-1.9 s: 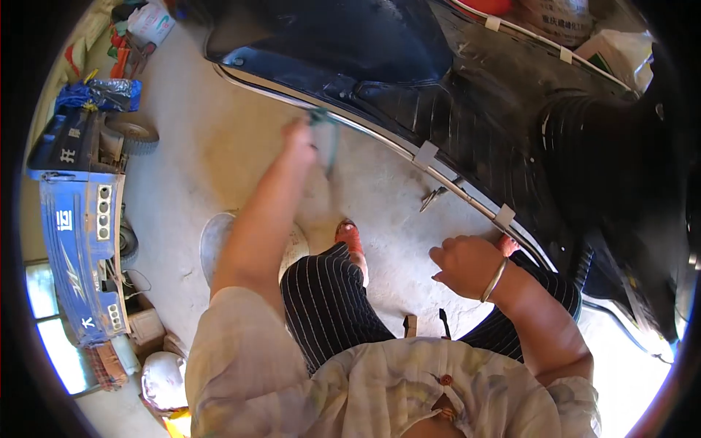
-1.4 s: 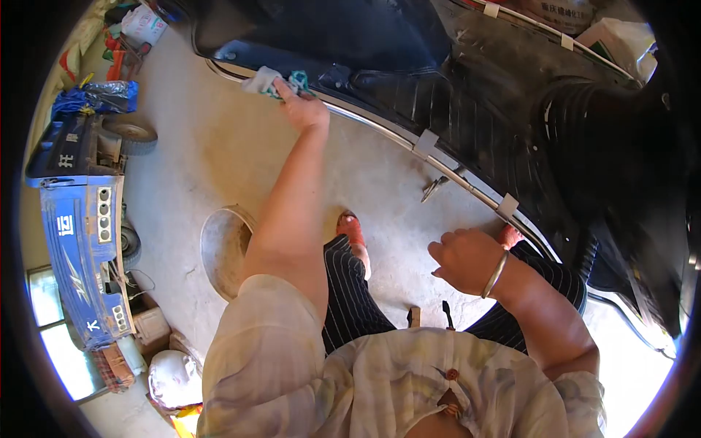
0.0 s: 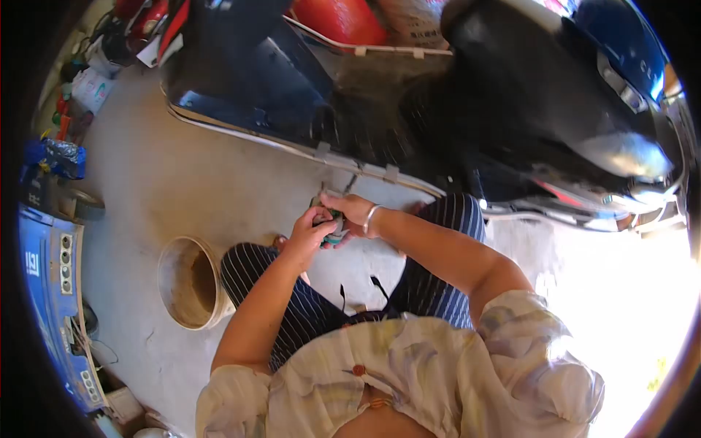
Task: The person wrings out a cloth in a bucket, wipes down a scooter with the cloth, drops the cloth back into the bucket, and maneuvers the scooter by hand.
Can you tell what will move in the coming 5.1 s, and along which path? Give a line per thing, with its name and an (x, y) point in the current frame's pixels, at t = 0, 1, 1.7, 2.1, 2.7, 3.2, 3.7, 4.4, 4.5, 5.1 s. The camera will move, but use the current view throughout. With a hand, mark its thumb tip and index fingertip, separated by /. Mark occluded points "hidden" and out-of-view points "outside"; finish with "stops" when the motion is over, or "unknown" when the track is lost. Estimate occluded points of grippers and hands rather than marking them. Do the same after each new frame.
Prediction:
green and grey cloth: (330, 222) (152, 254) (200, 300) (200, 300) (200, 300) (200, 300) hidden hidden hidden hidden
white plastic bucket: (197, 283) (197, 283) (197, 283) (197, 282) (185, 304) (193, 312) (192, 332) stops
left hand: (337, 226)/(332, 218) (127, 255)/(130, 250) (194, 313)/(210, 306) (219, 304)/(219, 297) (183, 338)/(189, 338) (184, 329)/(184, 328) (237, 275)/(237, 268) (328, 376)/(325, 371) (341, 369)/(338, 364) (365, 392)/(366, 381)
right hand: (323, 203)/(320, 214) (383, 197)/(382, 200) (364, 194)/(360, 196) (359, 212)/(355, 214) (340, 218)/(337, 219) (308, 234)/(307, 232) (358, 249)/(356, 244) (371, 229)/(367, 219) (366, 224)/(363, 216) (349, 237)/(346, 236)

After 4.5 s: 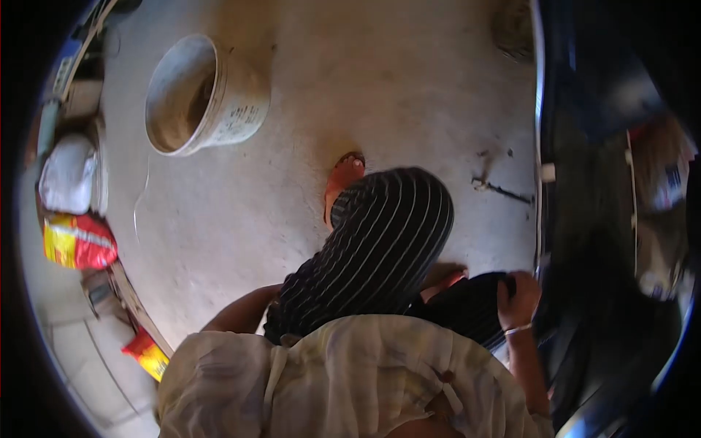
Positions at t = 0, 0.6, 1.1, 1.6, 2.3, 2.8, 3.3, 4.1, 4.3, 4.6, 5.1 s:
small wooden stool: hidden (308, 322) (194, 254) (190, 282) stops
black scooter: (602, 241) (602, 241) (602, 241) (602, 241) (602, 241) (602, 241) (614, 240) (602, 266) (606, 260) (613, 246) (614, 234)
left hand: (302, 289)/(305, 281) (301, 333)/(311, 323) (198, 234)/(194, 227) (258, 314)/(262, 303) unknown
right hand: (505, 283)/(513, 278) (488, 277)/(488, 272) (470, 291)/(470, 286) (512, 373)/(516, 364) outside outside outside outside outside outside/(559, 436) (569, 437)/(564, 434)

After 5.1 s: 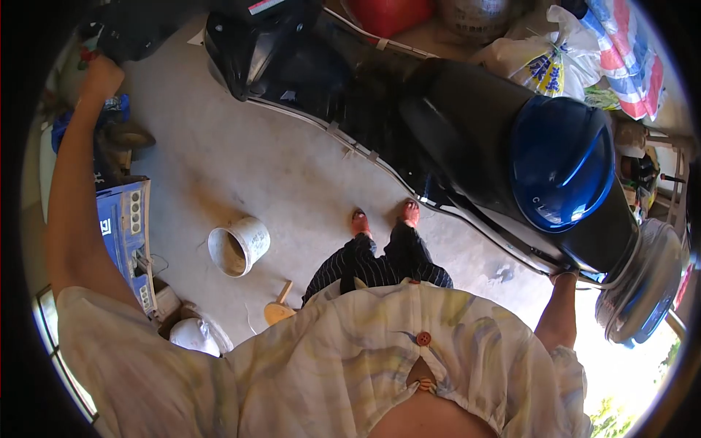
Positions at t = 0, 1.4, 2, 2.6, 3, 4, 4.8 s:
black scooter: (411, 113) (416, 123) (412, 120) (400, 124) (377, 111) (292, 85) (237, 71)
left hand: (113, 68)/(109, 67) (171, 172)/(162, 177) (170, 171)/(158, 164) (161, 136)/(154, 131) (164, 108)/(159, 111) (141, 45)/(139, 49) (112, 52)/(111, 53)
right hand: (570, 252)/(567, 251) (576, 265)/(569, 259) (578, 265)/(572, 259) (573, 261)/(567, 255) (556, 244)/(550, 237) (419, 113)/(409, 112) (269, 59)/(275, 66)

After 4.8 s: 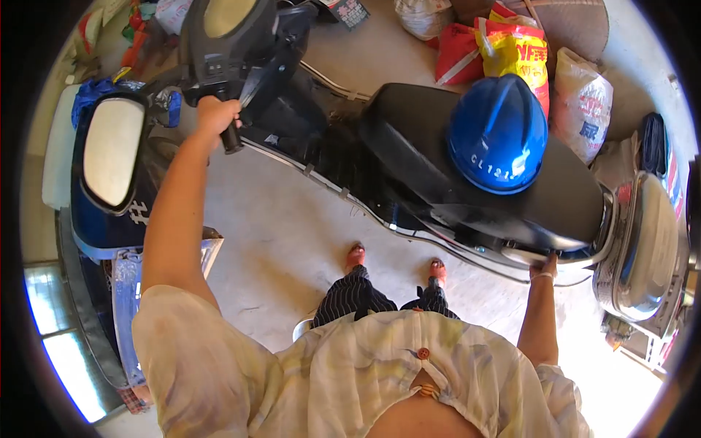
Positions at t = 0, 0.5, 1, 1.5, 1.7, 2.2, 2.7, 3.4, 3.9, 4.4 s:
black scooter: (378, 153) (379, 161) (460, 196) (433, 176) (429, 173) (440, 174) (445, 177) (451, 162) (434, 135) (412, 142)
left hand: (239, 106)/(237, 108) (195, 105)/(191, 110) (259, 121)/(257, 124) (265, 141)/(262, 143) (239, 149)/(239, 150) (170, 106)/(166, 111) (162, 105)/(159, 102) (160, 120)/(156, 126) (159, 134)/(158, 128) (159, 138)/(159, 133)
right hand: (554, 247)/(546, 246) (521, 228)/(514, 235) (549, 253)/(542, 260) (551, 256)/(546, 260) (551, 258)/(548, 258) (551, 259)/(548, 263) (551, 262)/(545, 265) (556, 264)/(549, 269) (552, 266)/(547, 268) (556, 264)/(552, 259)

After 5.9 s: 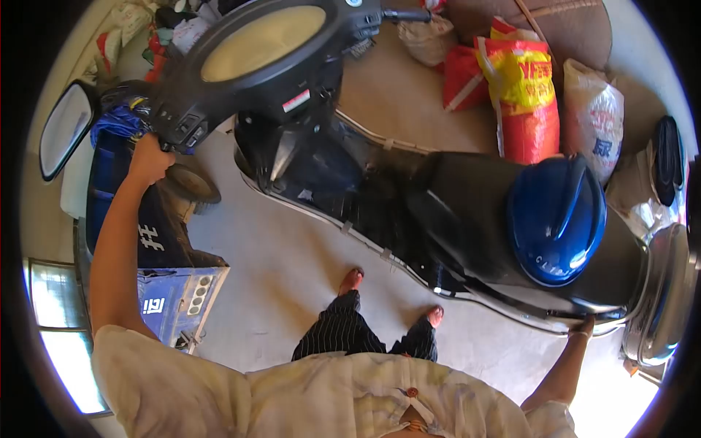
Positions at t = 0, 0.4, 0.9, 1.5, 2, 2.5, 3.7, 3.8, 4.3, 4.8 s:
black scooter: (422, 208) (426, 168) (384, 148) (365, 123) (366, 110) (398, 115) (431, 124) (400, 113) (321, 104) (271, 119)
left hand: (172, 151)/(167, 143) (180, 108)/(179, 96) (169, 127)/(166, 129) (155, 111)/(155, 111) (153, 110)/(156, 109) (182, 99)/(186, 95) (157, 98)/(155, 90) (151, 89)/(152, 87) (148, 87)/(151, 79) (164, 99)/(164, 98)
right hand: (592, 310)/(585, 303) (591, 305)/(584, 300) (582, 292)/(576, 295) (565, 281)/(559, 298) (569, 277)/(559, 294) (581, 296)/(571, 314) (565, 308)/(563, 311) (557, 298)/(556, 296) (556, 296)/(548, 287) (521, 273)/(516, 266)

